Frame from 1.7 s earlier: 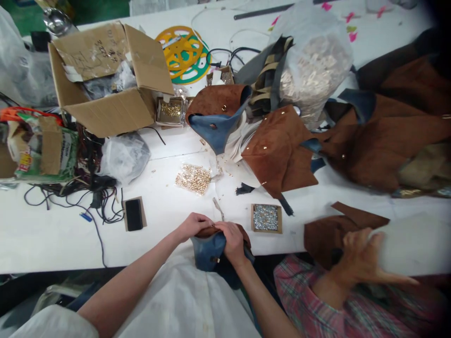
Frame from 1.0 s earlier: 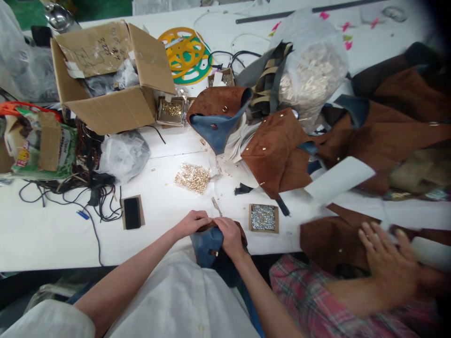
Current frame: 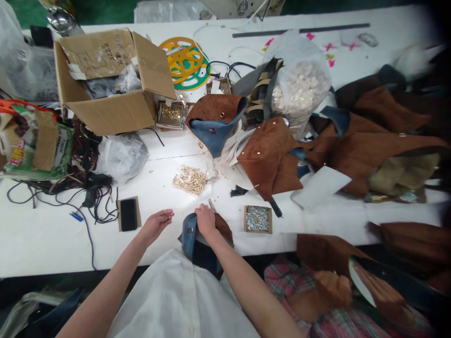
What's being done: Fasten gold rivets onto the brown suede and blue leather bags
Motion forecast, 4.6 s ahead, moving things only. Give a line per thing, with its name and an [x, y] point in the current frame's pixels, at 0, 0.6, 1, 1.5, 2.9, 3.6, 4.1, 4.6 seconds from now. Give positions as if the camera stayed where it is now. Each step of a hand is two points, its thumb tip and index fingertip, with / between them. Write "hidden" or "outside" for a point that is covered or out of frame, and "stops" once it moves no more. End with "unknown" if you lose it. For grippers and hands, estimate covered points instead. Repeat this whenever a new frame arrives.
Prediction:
left hand: [170, 218]/[172, 213] [176, 220]/[191, 229] [185, 227]/[196, 236] [190, 229]/[201, 237] [187, 238]/[193, 235] [184, 226]/[184, 217] [182, 227]/[188, 210] [183, 224]/[189, 215]
right hand: [199, 213]/[197, 215] [201, 234]/[193, 226] [191, 248]/[188, 245] [191, 252]/[189, 251] [197, 232]/[196, 234] [191, 234]/[188, 233] [194, 227]/[190, 225] [187, 229]/[181, 221]

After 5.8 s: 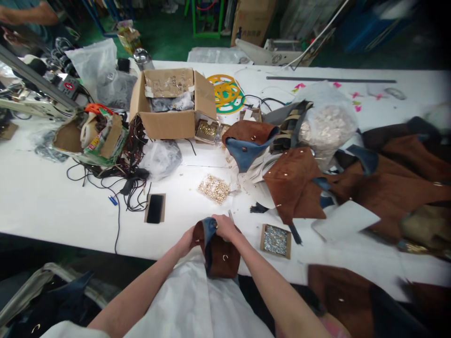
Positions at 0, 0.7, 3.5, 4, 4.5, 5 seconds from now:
brown suede and blue leather bag: [217, 249] [225, 248] outside outside outside outside
left hand: [202, 224]/[208, 229] [222, 230]/[220, 229] outside [278, 335]/outside [267, 328]/outside outside
right hand: [216, 226]/[214, 224] [229, 232]/[227, 231] outside outside outside outside

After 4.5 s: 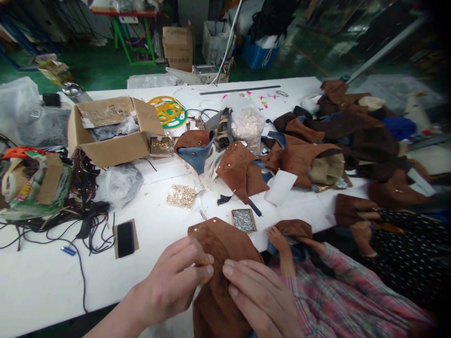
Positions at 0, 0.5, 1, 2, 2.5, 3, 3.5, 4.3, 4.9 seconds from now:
brown suede and blue leather bag: [220, 277] [222, 279] [221, 284] [208, 251] [204, 245] [204, 242] [202, 242] [202, 241] [209, 241]
left hand: [200, 272]/[213, 276] [204, 276]/[223, 273] [205, 270]/[221, 269] [203, 228]/[205, 234] [201, 224]/[199, 227] [222, 195]/[223, 196] [221, 197]/[224, 197] [219, 196]/[220, 198] [220, 215]/[220, 218]
right hand: [242, 295]/[231, 296] [247, 291]/[236, 295] [237, 273]/[224, 260] unknown

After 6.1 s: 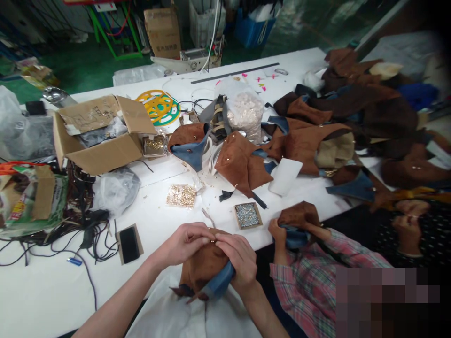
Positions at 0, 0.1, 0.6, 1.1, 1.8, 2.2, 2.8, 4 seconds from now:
brown suede and blue leather bag: [206, 268] [204, 268] [197, 253] [208, 241] [208, 250] [208, 252] [205, 248] [199, 245]
left hand: [210, 239]/[217, 242] [209, 239]/[216, 242] [206, 223]/[205, 231] [196, 251]/[188, 239] [183, 280]/[203, 260] [179, 281]/[184, 286] [189, 258]/[195, 260] [179, 261]/[174, 264]
right hand: [225, 252]/[216, 245] [223, 251]/[215, 243] [215, 232]/[211, 224] [218, 228]/[224, 224] [221, 242]/[225, 237] [237, 243]/[235, 236] [209, 257]/[207, 256] [225, 244]/[224, 243]

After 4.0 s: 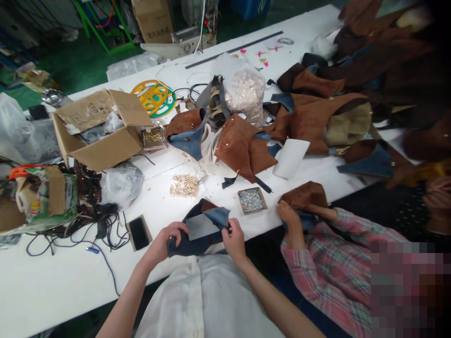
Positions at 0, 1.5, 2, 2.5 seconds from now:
brown suede and blue leather bag: [199, 230] hidden [209, 223] [202, 210]
brown suede and blue leather bag: [235, 145] [241, 145] [241, 143] [195, 227]
right hand: [228, 229]/[226, 227] [252, 150]/[260, 152] [250, 127]/[248, 123] [198, 259]/[183, 248]

